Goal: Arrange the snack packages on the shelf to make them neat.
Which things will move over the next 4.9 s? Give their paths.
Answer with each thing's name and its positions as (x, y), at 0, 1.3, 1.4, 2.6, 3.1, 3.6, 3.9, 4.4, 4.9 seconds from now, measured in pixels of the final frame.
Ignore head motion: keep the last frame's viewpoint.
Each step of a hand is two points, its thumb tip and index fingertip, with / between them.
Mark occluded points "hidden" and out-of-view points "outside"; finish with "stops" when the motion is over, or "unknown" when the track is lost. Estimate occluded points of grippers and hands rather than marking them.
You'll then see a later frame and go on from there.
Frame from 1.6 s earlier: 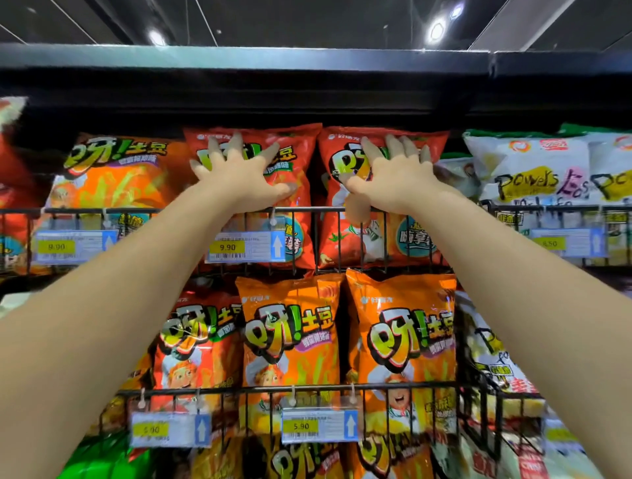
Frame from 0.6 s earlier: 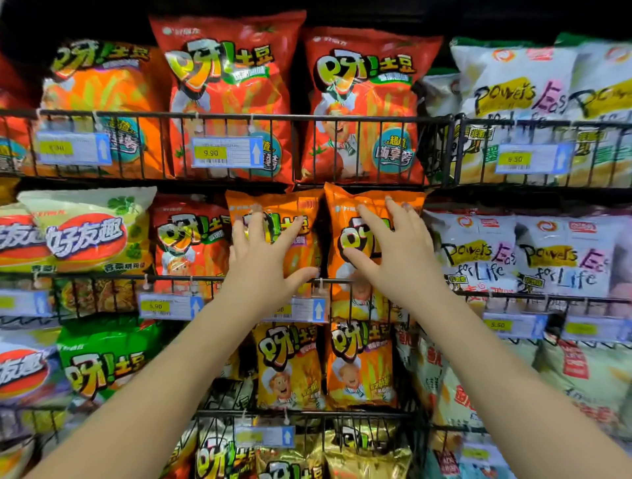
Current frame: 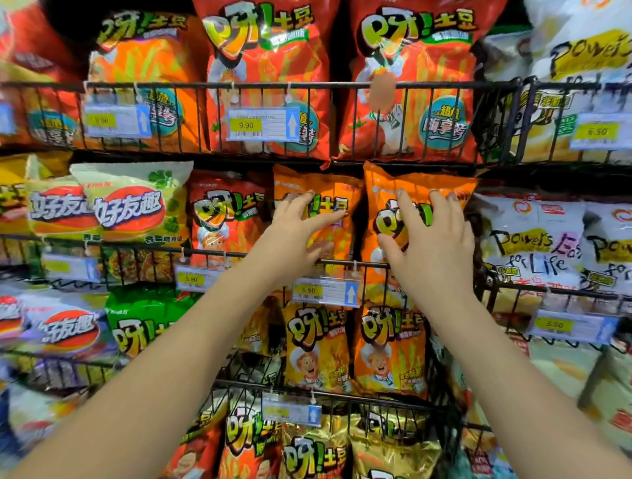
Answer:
left hand: (329, 240)/(343, 208) (225, 227)/(196, 219) (227, 229)/(196, 217) (219, 234)/(211, 220) (254, 311)/(252, 267) (321, 378)/(309, 334) (329, 387)/(319, 313) (308, 375)/(322, 308) (303, 379)/(317, 308)
right hand: (383, 234)/(404, 192) (231, 213)/(246, 221) (241, 219)/(249, 220) (224, 229)/(253, 209) (268, 310)/(280, 282) (377, 402)/(396, 331) (378, 384)/(385, 304) (366, 382)/(387, 308) (364, 374)/(387, 311)

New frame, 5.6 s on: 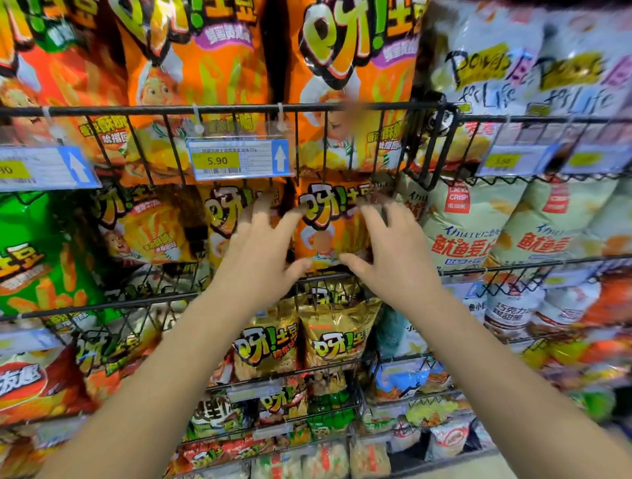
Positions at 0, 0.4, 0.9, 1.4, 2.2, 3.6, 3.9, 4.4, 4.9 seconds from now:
white Powers Easy for Life snack bag: (583, 79) (583, 79) (583, 79) (583, 79) (583, 79) (555, 93) (580, 90) (572, 85) (572, 85)
left hand: (312, 256)/(301, 202) (523, 275)/(528, 200) outside outside outside (607, 38)/(576, 7) outside outside outside
right hand: (340, 254)/(363, 203) (566, 273)/(596, 201) outside outside outside (615, 84)/(600, 88) outside outside outside

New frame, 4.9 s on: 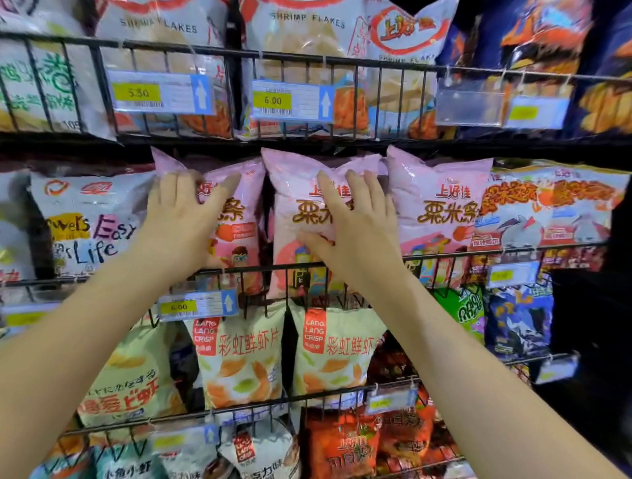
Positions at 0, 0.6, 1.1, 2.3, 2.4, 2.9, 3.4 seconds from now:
pink corn sticks bag: (219, 222) (216, 230) (217, 227) (247, 225) (247, 225) (247, 225) hidden
left hand: (222, 271)/(225, 179) (212, 270)/(219, 179) (224, 269)/(221, 189) (473, 224)/(470, 161) (480, 222)/(476, 157) (584, 106)/(590, 36) (570, 89)/(570, 34)
right hand: (301, 230)/(327, 176) (306, 239)/(333, 183) (316, 240)/(345, 187) (500, 227)/(517, 176) (504, 225)/(520, 177) outside outside

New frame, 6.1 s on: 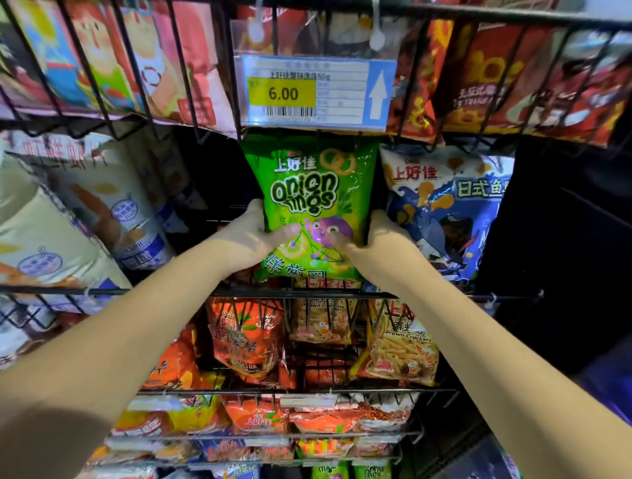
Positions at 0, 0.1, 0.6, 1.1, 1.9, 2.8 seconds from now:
red-orange Oishi potato chips bag: (247, 336) (247, 336) (247, 336) (247, 336) (247, 336) (254, 321)
left hand: (297, 222)/(267, 210) (295, 227)/(254, 213) (335, 245)/(336, 170) (332, 283)/(325, 220) (221, 398)/(195, 342) (235, 361)/(211, 317)
right hand: (330, 230)/(362, 232) (333, 240)/(367, 228) (412, 239)/(424, 177) (396, 264)/(418, 211) (249, 377)/(284, 338) (274, 332)/(281, 319)

